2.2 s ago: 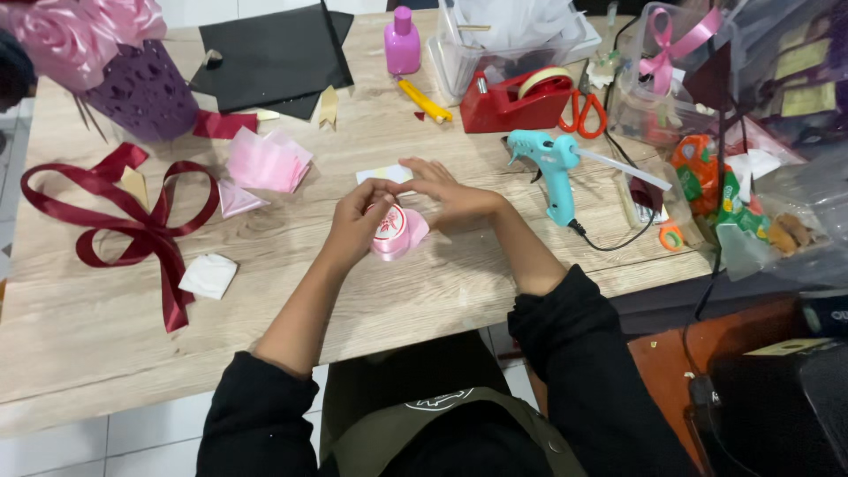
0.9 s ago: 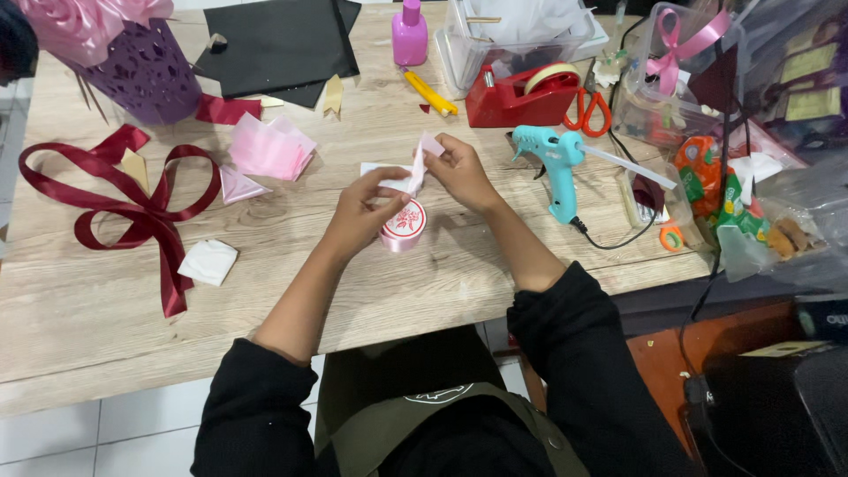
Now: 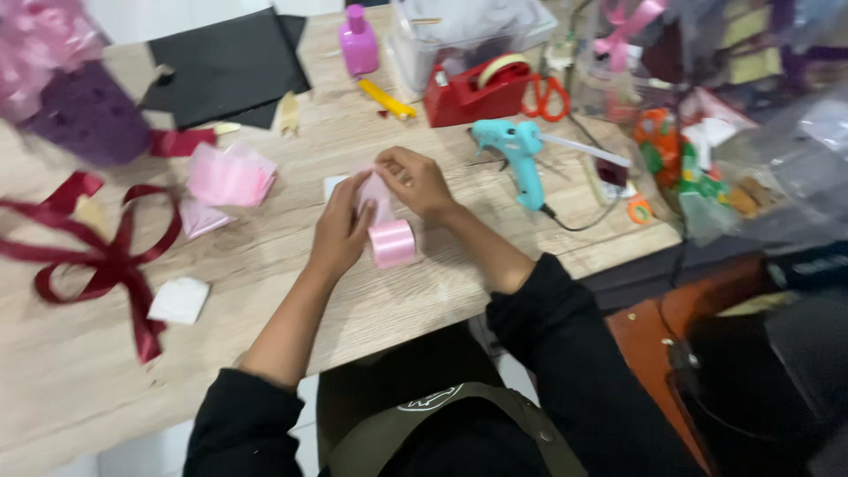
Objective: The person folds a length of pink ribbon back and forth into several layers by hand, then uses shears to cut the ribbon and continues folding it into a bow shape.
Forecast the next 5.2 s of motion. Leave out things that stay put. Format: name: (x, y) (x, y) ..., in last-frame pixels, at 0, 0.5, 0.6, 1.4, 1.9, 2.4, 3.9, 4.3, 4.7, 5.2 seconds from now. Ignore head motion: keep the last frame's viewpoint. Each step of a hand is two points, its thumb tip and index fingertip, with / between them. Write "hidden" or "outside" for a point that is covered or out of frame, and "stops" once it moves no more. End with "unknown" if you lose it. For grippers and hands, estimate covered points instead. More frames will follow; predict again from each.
pink satin ribbon roll: (388, 236) (462, 187) (462, 187) (462, 187) (462, 187) (462, 187) (406, 194) (390, 207) (389, 217) (378, 206)
orange-handled scissors: (546, 93) (546, 93) (546, 93) (567, 101) (624, 77) (586, 56) (361, 58) stops
small white card: (334, 187) (334, 187) (334, 187) (334, 187) (334, 187) (334, 187) (421, 156) (408, 138) (372, 162) (366, 153)
left hand: (372, 204)/(371, 171) (428, 151)/(437, 135) (486, 136)/(500, 116) (602, 159)/(584, 159) (604, 153)/(589, 150) (504, 58)/(513, 42) (372, 129)/(372, 133) (350, 124)/(351, 125) (349, 151)/(358, 147) (351, 145)/(350, 145)
right hand: (377, 169)/(376, 159) (555, 197)/(544, 201) (605, 178)/(593, 186) (545, 121)/(550, 123) (633, 84)/(624, 79) (628, 98)/(612, 84) (419, 170)/(417, 145) (414, 122)/(416, 126) (384, 144)/(383, 144) (375, 137)/(376, 121)

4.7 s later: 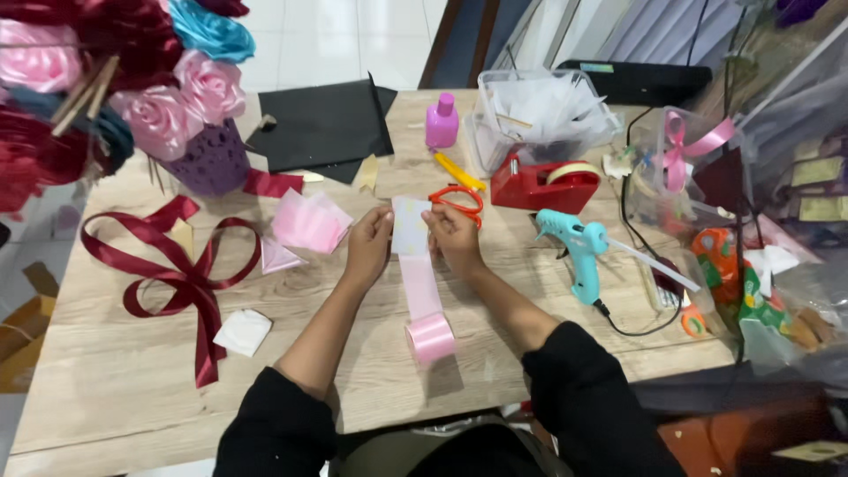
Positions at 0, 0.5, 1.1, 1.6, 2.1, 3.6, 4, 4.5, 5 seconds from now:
pink satin ribbon roll: (421, 291) (413, 280) (413, 282) (413, 281) (413, 280) (416, 269) (417, 267) (424, 264) (433, 273)
left hand: (391, 215)/(400, 212) (394, 210)/(393, 208) (399, 212)/(393, 202) (400, 213)/(395, 203) (400, 212)/(397, 204) (415, 229)/(412, 211) (415, 228)/(413, 223) (429, 241)/(425, 240) (429, 256)/(426, 256)
right hand: (426, 213)/(425, 212) (419, 207)/(423, 191) (420, 207)/(418, 203) (421, 208)/(418, 202) (419, 213)/(419, 195) (427, 220)/(421, 219) (427, 224)/(419, 219) (441, 191)/(437, 171) (439, 213)/(439, 202)

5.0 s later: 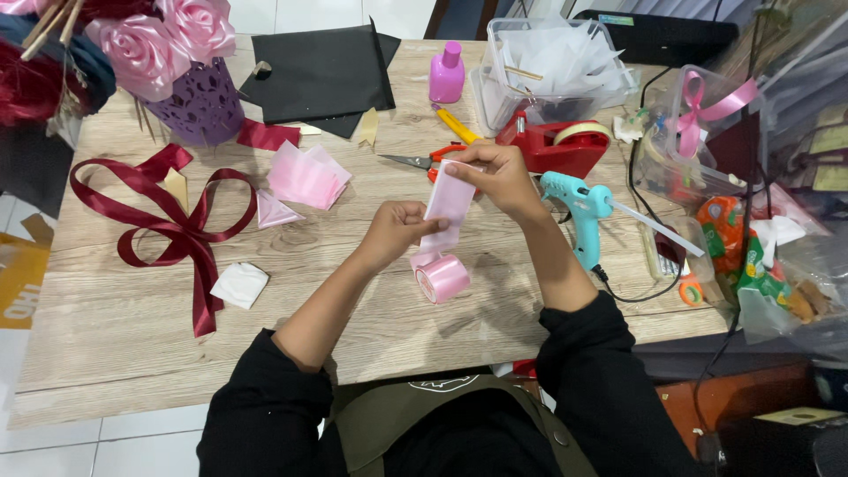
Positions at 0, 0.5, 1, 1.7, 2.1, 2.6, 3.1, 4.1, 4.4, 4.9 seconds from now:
pink satin ribbon roll: (440, 236) (443, 242) (442, 245) (432, 268) (428, 270) (426, 259) (423, 250) (427, 224) stops
left hand: (436, 224)/(433, 224) (441, 236)/(436, 237) (441, 237)/(437, 241) (440, 237)/(437, 242) (442, 229)/(446, 223) (428, 210)/(425, 206) (426, 197)/(423, 195) (408, 180)/(411, 171) (415, 186)/(412, 178) (409, 183)/(407, 180)
right hand: (446, 175)/(446, 164) (444, 164)/(470, 176) (442, 167)/(481, 188) (439, 168)/(475, 187) (451, 160)/(477, 187) (478, 147)/(473, 145) (460, 168)/(459, 156) (438, 186)/(428, 178) stops

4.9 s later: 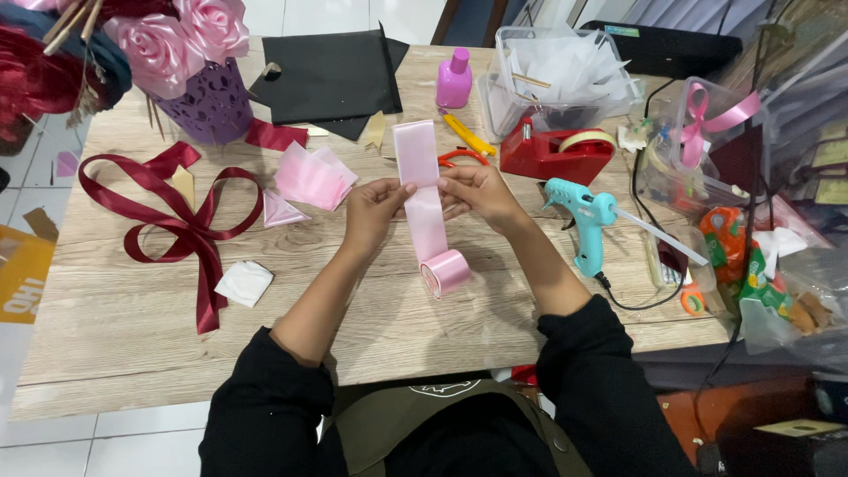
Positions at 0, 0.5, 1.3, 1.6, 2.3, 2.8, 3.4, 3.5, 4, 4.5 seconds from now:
pink satin ribbon roll: (427, 223) (427, 228) (439, 240) (440, 248) (434, 262) (439, 276) (440, 277) (441, 275) (427, 256) (437, 242)
left hand: (414, 186)/(412, 183) (418, 188)/(417, 190) (422, 193)/(429, 195) (436, 206)/(436, 203) (430, 216)/(428, 213) (445, 232)/(443, 231) (447, 228)/(452, 223) (439, 225)/(443, 219) (405, 186)/(406, 188) (408, 190)/(421, 182)
right hand: (439, 184)/(433, 178) (436, 187)/(438, 176) (453, 169)/(446, 171) (456, 166)/(448, 167) (461, 158)/(454, 140) (457, 171)/(484, 196) (467, 163)/(493, 192) (467, 167)/(495, 191) (435, 202)/(431, 205) (430, 193)/(429, 199)

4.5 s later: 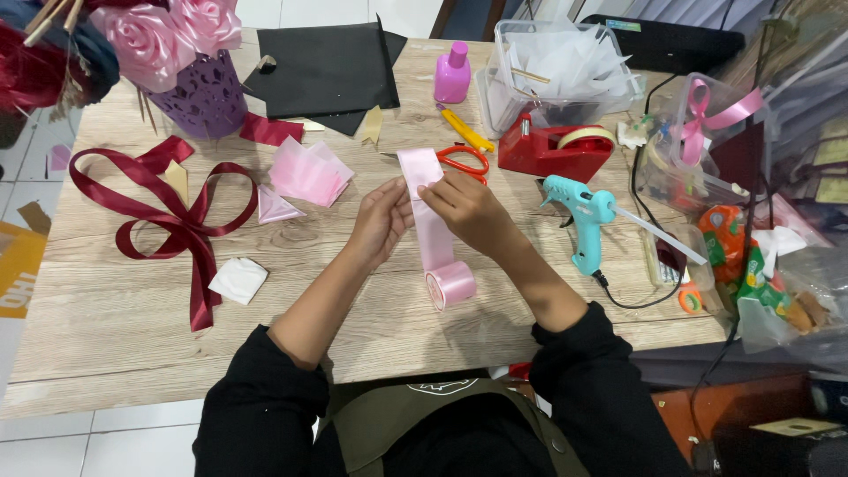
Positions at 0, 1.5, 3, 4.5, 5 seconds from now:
left hand: (404, 185)/(417, 178) (413, 186)/(418, 177) (406, 175)/(397, 160) (440, 223)/(443, 218) (416, 181)/(415, 168)
right hand: (426, 188)/(425, 195) (435, 189)/(436, 182) (426, 175)/(423, 170) (446, 152)/(468, 176) (435, 187)/(436, 187)

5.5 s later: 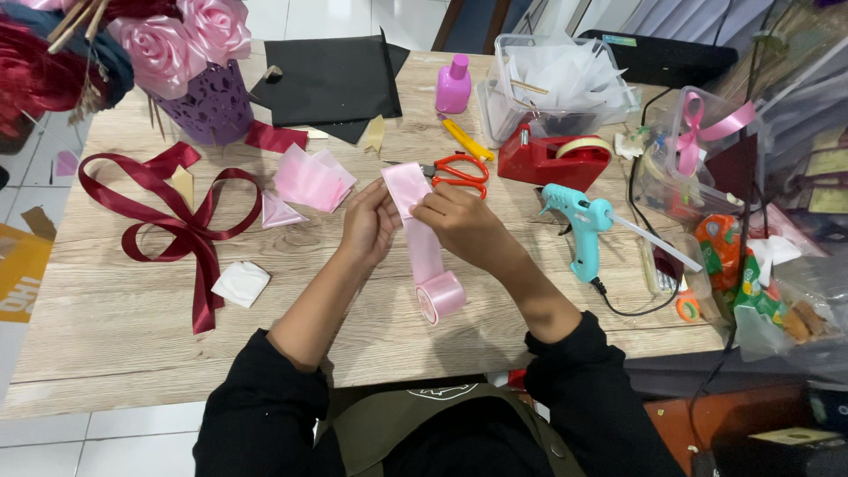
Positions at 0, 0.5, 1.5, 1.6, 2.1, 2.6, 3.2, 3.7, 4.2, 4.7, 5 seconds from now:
pink satin ribbon roll: (424, 249) (430, 237) (418, 241) (416, 241) (423, 241) (437, 248) (438, 273) (431, 273) (438, 271) (434, 264) (442, 245)
left hand: (387, 186)/(400, 176) (428, 205)/(424, 176) (424, 203)/(430, 190) (415, 199)/(419, 184) (408, 188)/(411, 176) (433, 209)/(431, 182) (446, 228)/(450, 204) (444, 227)/(447, 213) (411, 198)/(425, 193) (431, 214)/(439, 200) (443, 221)/(448, 196)
right hand: (422, 207)/(421, 216) (429, 202)/(433, 202) (418, 196)/(456, 198) (419, 202)/(437, 199) (414, 220)/(427, 217) (426, 210)/(433, 203) (437, 163)/(460, 174) (440, 163)/(472, 192) (411, 216)/(436, 235) (415, 221)/(441, 225) (438, 163)/(455, 166)

